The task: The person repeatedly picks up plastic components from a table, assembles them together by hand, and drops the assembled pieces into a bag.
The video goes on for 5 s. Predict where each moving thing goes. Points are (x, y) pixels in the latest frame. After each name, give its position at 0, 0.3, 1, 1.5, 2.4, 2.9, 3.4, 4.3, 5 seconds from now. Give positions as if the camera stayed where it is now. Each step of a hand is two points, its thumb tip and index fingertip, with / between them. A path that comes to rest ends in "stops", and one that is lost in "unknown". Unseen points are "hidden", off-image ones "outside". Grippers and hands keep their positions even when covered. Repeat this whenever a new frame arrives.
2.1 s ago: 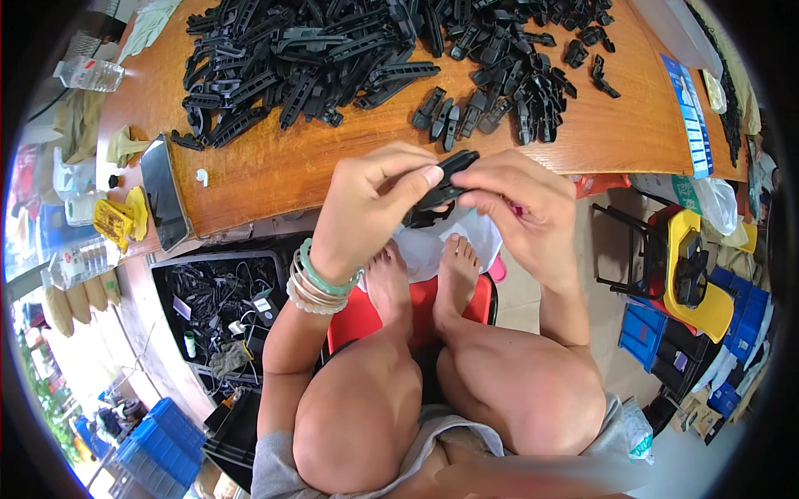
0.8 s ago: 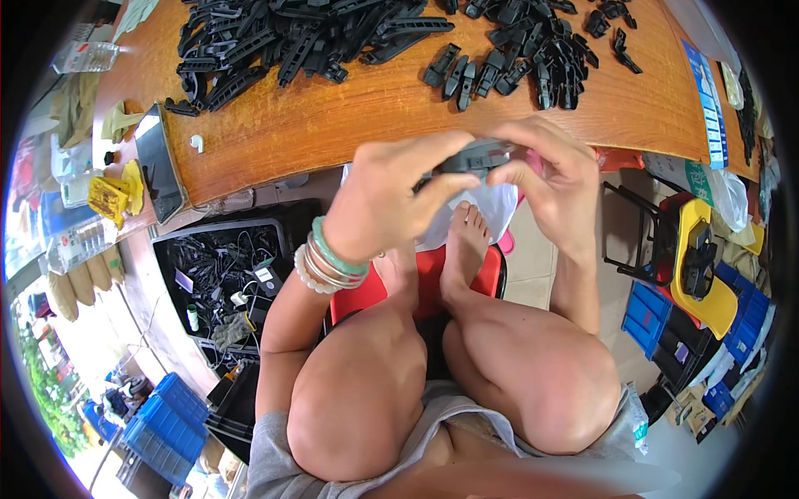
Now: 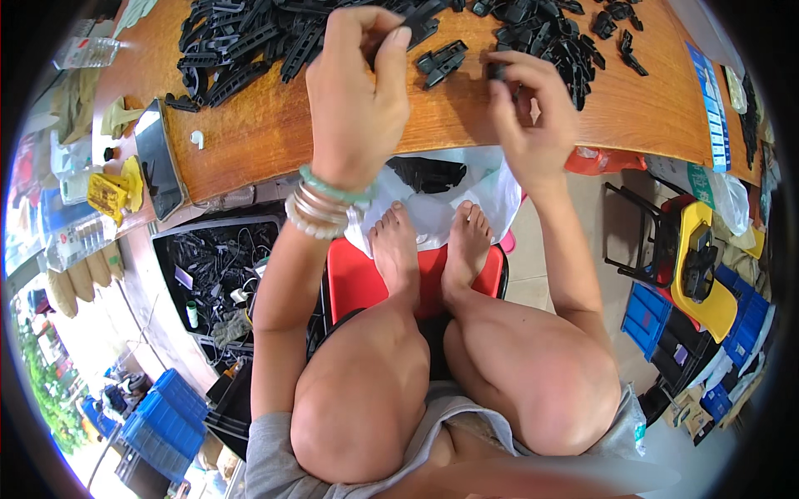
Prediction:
long black plastic lever: (415, 19) (448, 100) (467, 121) (486, 152) (485, 136) (487, 127) (435, 162) hidden hidden
small black plastic clip: (497, 71) (475, 121) (478, 147) (493, 168) (496, 130) (500, 122) (441, 155) hidden hidden
long black plastic lever: (404, 41) (404, 41) (404, 41) (404, 41) (404, 41) (404, 41) (404, 41) (463, 60) (472, 82)
small black plastic clip: (444, 70) (444, 70) (444, 70) (444, 70) (444, 70) (444, 70) (444, 70) (467, 87) (485, 96)
left hand: (403, 29)/(401, 21) (435, 100)/(445, 94) (475, 153)/(468, 116) (472, 185)/(473, 131) (482, 167)/(476, 117) (491, 161)/(476, 105) (414, 79)/(411, 61) (441, 53)/(446, 56) (483, 119)/(467, 69)
right hand: (491, 82)/(496, 70) (499, 119)/(479, 91) (500, 143)/(492, 118) (489, 177)/(504, 120) (494, 143)/(499, 109) (492, 143)/(496, 105) (471, 167)/(466, 135) (477, 103)/(477, 78) (486, 107)/(493, 52)

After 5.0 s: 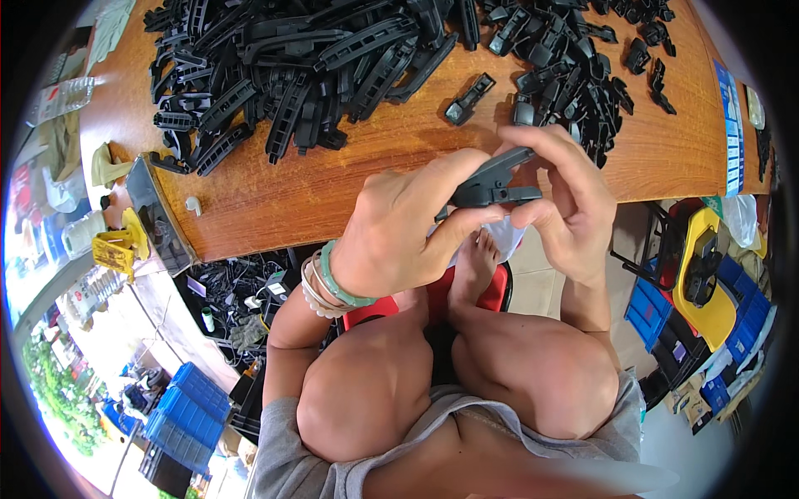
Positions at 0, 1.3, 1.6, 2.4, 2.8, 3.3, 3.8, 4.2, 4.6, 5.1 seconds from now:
long black plastic lever: hidden hidden (435, 116) (498, 158) (509, 165) (461, 246) hidden hidden hidden hidden
small black plastic clip: (469, 99) (468, 109) (499, 179) (511, 178) (514, 183) (470, 255) hidden hidden hidden hidden
long black plastic lever: hidden hidden hidden (395, 106) (395, 106) (395, 106) (414, 139) (454, 126) (493, 155) (493, 170)
small black plastic clip: (523, 115) (523, 115) (523, 115) (523, 115) (523, 115) (523, 115) (516, 147) (506, 184) (505, 176) (501, 189)
left hand: (496, 214)/(485, 155) (431, 91)/(425, 82) (426, 106)/(425, 87) (495, 199)/(493, 140) (499, 203)/(496, 147) (441, 141)/(424, 108) (416, 155)/(423, 137) (437, 147)/(431, 129) (493, 197)/(488, 150) (484, 203)/(481, 151)
right hand: (501, 198)/(517, 132) (497, 120)/(483, 87) (512, 167)/(487, 146) (507, 177)/(532, 110) (505, 188)/(525, 136) (492, 243)/(493, 218) (524, 139)/(512, 109) (510, 184)/(510, 159) (513, 179)/(521, 158) (495, 203)/(505, 132)

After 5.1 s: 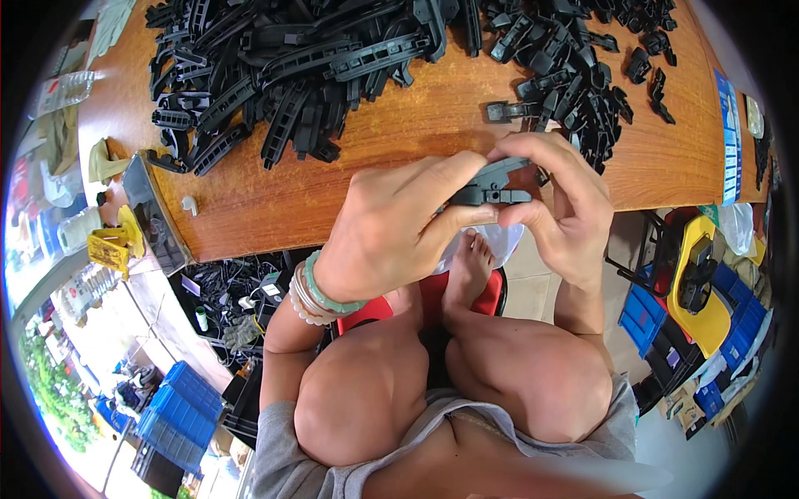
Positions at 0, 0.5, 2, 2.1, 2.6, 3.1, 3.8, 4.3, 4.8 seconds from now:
long black plastic lever: (380, 56) (380, 56) (478, 145) (494, 147) (505, 173) (509, 184) (510, 183) hidden hidden
small black plastic clip: (512, 111) (512, 111) (486, 180) (491, 177) (513, 197) (517, 206) (515, 197) hidden hidden
small black plastic clip: hidden hidden hidden hidden (522, 141) (522, 141) (522, 141) (505, 157) (446, 163)
bunch of black plastic levers: hidden hidden hidden hidden (366, 37) (366, 37) (366, 37) (386, 27) (384, 68)
left hand: (479, 211)/(477, 158) (488, 208)/(485, 164) (451, 134)/(468, 119) (465, 142)/(484, 124) (504, 215)/(496, 148) (502, 229)/(499, 161) (504, 225)/(504, 161) outside outside
right hand: (490, 210)/(502, 140) (504, 193)/(513, 156) (498, 190)/(510, 163) (500, 184)/(514, 164) (524, 193)/(527, 178) (500, 215)/(521, 145) (518, 197)/(534, 157) (501, 191)/(509, 159) (458, 189)/(452, 159)

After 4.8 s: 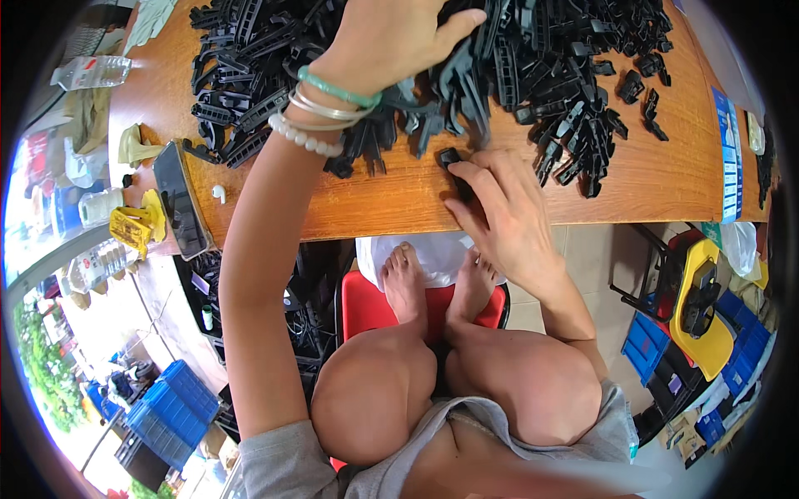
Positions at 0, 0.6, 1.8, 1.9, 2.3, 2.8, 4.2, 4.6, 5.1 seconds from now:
long black plastic lever: hidden hidden (516, 212) (517, 223) (518, 224) (507, 236) hidden hidden hidden
small black plastic clip: (454, 172) (482, 192) (520, 232) (520, 242) (522, 237) (509, 244) hidden hidden hidden
long black plastic lever: hidden hidden (438, 152) (438, 152) (438, 152) (438, 152) (514, 177) (523, 186) (525, 210)
small black plastic clip: hidden hidden (546, 166) (546, 166) (546, 166) (546, 166) (523, 198) (530, 207) (532, 226)
bunch of black plastic levers: (406, 87) (372, 130) stops
left hand: (480, 10)/outside (480, 150)/(497, 124) (508, 250)/(506, 196) (506, 255)/(509, 201) (510, 252)/(514, 203) (508, 257)/(503, 210) (504, 173)/(505, 184) (526, 228)/(524, 168) (513, 242)/(523, 187)
right hand: (465, 197)/(460, 169) (492, 202)/(489, 185) (528, 230)/(543, 197) (527, 240)/(541, 191) (527, 233)/(540, 196) (516, 241)/(519, 219) (539, 206)/(537, 176) (548, 213)/(550, 184) (516, 240)/(537, 182)

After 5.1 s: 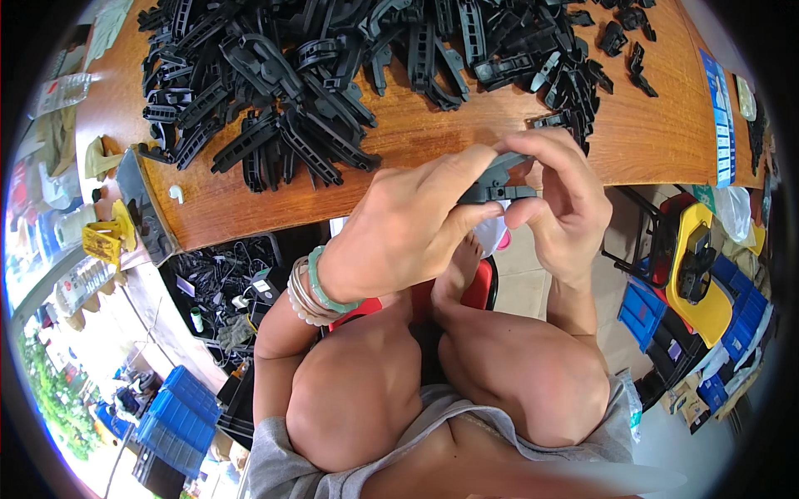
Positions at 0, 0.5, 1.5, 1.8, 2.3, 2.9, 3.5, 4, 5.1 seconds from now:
long black plastic lever: (421, 57) (421, 57) (436, 108) (470, 142) (495, 161) (500, 176) (476, 216) hidden hidden
small black plastic clip: (503, 69) (503, 69) (502, 71) (492, 167) (506, 183) (509, 191) (482, 226) hidden hidden
long black plastic lever: hidden hidden hidden (436, 86) (436, 86) (436, 86) (436, 86) (412, 93) (497, 149)
small black plastic clip: hidden hidden hidden (508, 85) (508, 85) (508, 85) (508, 85) (498, 78) (509, 173)
left hand: (486, 214)/(491, 149) (492, 210)/(495, 158) (440, 130)/(411, 127) (454, 135)/(458, 134) (490, 196)/(483, 137) (498, 212)/(496, 164) (482, 192)/(469, 142) (425, 93)/(406, 75) (493, 188)/(492, 134)
right hand: (488, 211)/(508, 142) (496, 201)/(514, 151) (520, 89)/(520, 78) (505, 171)/(503, 149) (511, 165)/(534, 124) (507, 183)/(513, 147) (500, 218)/(491, 192) (509, 89)/(498, 67) (517, 171)/(539, 118)

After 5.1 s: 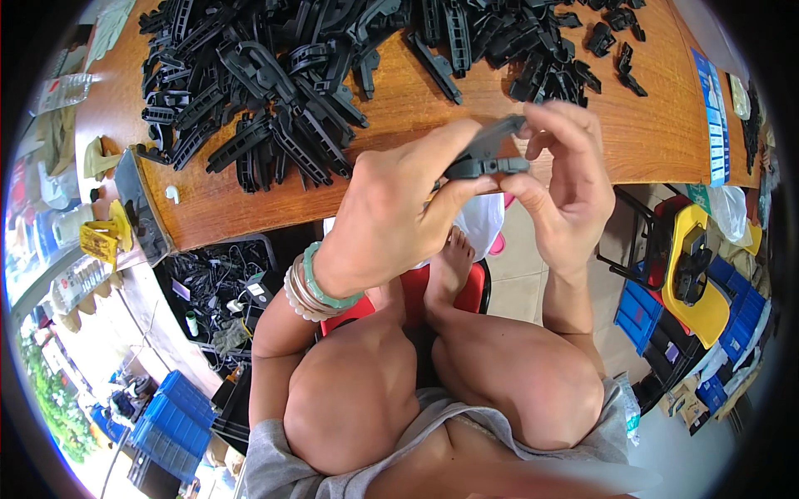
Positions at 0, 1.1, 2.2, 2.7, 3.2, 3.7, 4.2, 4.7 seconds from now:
long black plastic lever: (483, 146) (493, 162) hidden hidden hidden hidden hidden hidden
long black plastic lever: (434, 69) (434, 69) (440, 87) (484, 123) (488, 150) (504, 154) (509, 190) (509, 177)
small black plastic clip: hidden (570, 114) (571, 130) (549, 157) (504, 168) (506, 182) (518, 209) (519, 192)
left hand: (481, 184)/(478, 131) (492, 192)/(491, 147) (430, 119)/(439, 92) (465, 123)/(481, 104) (493, 176)/(504, 142) (501, 202)/(493, 137) (497, 222)/(504, 160) (504, 215)/(502, 160)
right hand: (504, 166)/(524, 115) (500, 176)/(509, 137) (568, 147)/(580, 132) (551, 168)/(549, 123) (505, 184)/(509, 144) (511, 187)/(514, 162) (502, 223)/(521, 153) (508, 193)/(524, 144)

